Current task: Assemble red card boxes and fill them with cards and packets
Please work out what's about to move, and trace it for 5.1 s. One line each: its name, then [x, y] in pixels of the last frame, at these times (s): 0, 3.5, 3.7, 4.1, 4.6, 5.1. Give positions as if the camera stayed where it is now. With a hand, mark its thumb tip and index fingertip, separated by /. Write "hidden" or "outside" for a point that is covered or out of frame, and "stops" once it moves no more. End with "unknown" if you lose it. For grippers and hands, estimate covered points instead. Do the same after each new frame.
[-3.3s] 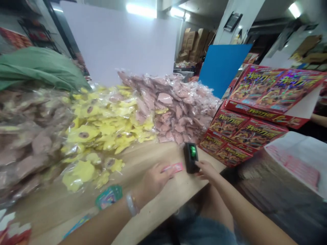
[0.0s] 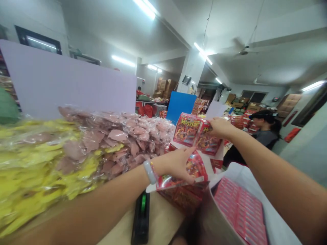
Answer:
red card box: [185, 173] outside outside outside hidden outside
left hand: [197, 183]/[199, 147] outside outside outside unknown

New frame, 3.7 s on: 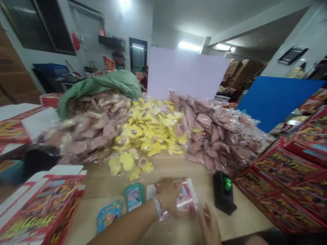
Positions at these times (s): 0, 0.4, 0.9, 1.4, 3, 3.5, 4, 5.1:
red card box: [176, 197] [202, 238] outside outside [201, 194] [196, 196] [212, 226] [196, 209]
left hand: [186, 216]/[184, 180] [210, 237]/[193, 196] [197, 244]/[187, 216] [187, 239]/[174, 210] [206, 200]/[212, 193] [200, 194]/[201, 192] [204, 217]/[209, 208] [109, 239]/[118, 225]
right hand: [200, 207]/[203, 202] [230, 204]/[203, 198] [222, 223]/[207, 220] [209, 235]/[200, 240] [243, 203]/[240, 200] [230, 208]/[231, 217] [206, 215]/[209, 207] [131, 212]/[133, 214]

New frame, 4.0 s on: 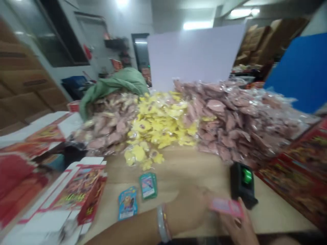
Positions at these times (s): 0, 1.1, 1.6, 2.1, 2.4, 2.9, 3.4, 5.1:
red card box: [225, 212] [207, 194] [207, 194] [207, 194] [207, 194] [207, 194] [207, 194] [211, 208]
blue card: [127, 203] [127, 203] [136, 195] [132, 196] [129, 199] [178, 183] [154, 150] outside
yellow toy packet: [135, 154] [135, 154] [135, 154] [135, 154] [135, 154] [135, 154] [143, 147] [278, 234]
left hand: [211, 202]/[216, 193] [127, 213]/[134, 204] [131, 215]/[135, 203] [137, 201]/[135, 203] [133, 200]/[135, 202] [170, 180]/[174, 177] [147, 153]/[139, 142] [215, 218]/[243, 210]
right hand: [215, 200]/[220, 193] [144, 194]/[145, 196] [147, 193]/[146, 197] [148, 191]/[146, 192] [154, 180]/[151, 182] [181, 179]/[179, 176] [158, 148]/[156, 149] [284, 233]/[276, 224]

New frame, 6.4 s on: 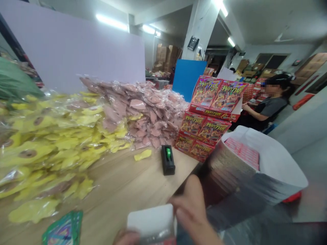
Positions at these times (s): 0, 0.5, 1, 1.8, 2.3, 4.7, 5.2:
red card box: [152, 233] outside outside [157, 244] [144, 179] hidden hidden
red card box: hidden hidden hidden hidden hidden [170, 194] [163, 239]
right hand: [173, 219]/[160, 215] [153, 225]/[146, 224] [149, 231]/[139, 231] [153, 237]/[147, 215] [170, 157]/[169, 159] [186, 164]/[165, 170] [151, 213]/[142, 209]

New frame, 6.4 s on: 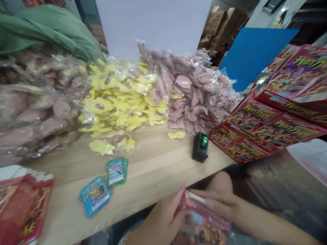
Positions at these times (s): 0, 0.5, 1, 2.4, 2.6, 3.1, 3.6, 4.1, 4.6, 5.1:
red card box: [201, 221] [183, 210] [177, 163] [154, 171] [154, 171] [154, 171] [172, 174] [166, 149] [194, 186] [198, 208]
green card: [117, 171] [117, 171] [117, 171] [117, 171] [113, 170] [159, 164] [170, 134] [196, 151] hidden hidden
blue card: [95, 195] [95, 195] [95, 195] [95, 195] [94, 196] [159, 164] [170, 135] [195, 151] hidden hidden
small yellow toy packet: [176, 135] [176, 135] [176, 135] [176, 135] [176, 135] [176, 135] [176, 133] [204, 153] hidden hidden
left hand: [187, 210]/[188, 183] [184, 217]/[189, 180] [160, 171]/[176, 162] [93, 204]/[105, 195] [95, 204]/[102, 197] [142, 174]/[149, 165] [163, 184]/[184, 166] [170, 165]/[171, 137] [194, 193]/[185, 154] [190, 213]/[180, 192]
right hand: [204, 200]/[187, 195] [192, 240]/[182, 196] [202, 147]/[203, 148] [116, 180]/[112, 181] [114, 181]/[114, 186] [161, 156]/[158, 159] [176, 125]/[176, 125] [202, 149]/[202, 152] [197, 183]/[189, 190] [217, 188]/[191, 201]

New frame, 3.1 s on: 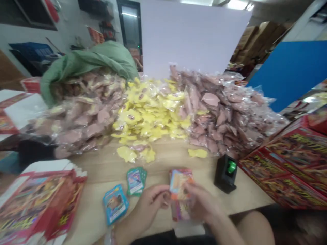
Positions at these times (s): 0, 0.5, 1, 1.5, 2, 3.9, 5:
red card box: [182, 203] [193, 200] [191, 171] [233, 233] outside [216, 185] [196, 185]
green card: [181, 185] [192, 151] [226, 180] hidden hidden hidden hidden
blue card: [180, 184] [191, 151] [224, 180] hidden hidden hidden hidden
small yellow toy packet: [198, 153] [197, 151] [233, 183] hidden hidden hidden hidden
left hand: [165, 194]/[171, 185] [182, 209]/[207, 193] [194, 190]/[197, 158] [229, 240]/[215, 183] outside/[205, 229] [207, 190]/[220, 185] unknown
right hand: [184, 177]/[180, 179] [199, 143]/[198, 143] [235, 180]/[234, 183] [239, 232]/[226, 236] [261, 243]/outside unknown

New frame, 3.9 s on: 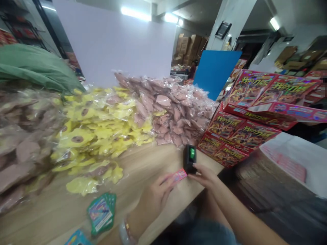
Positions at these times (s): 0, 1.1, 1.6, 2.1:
red card box: [175, 180] [163, 187] [172, 178] outside

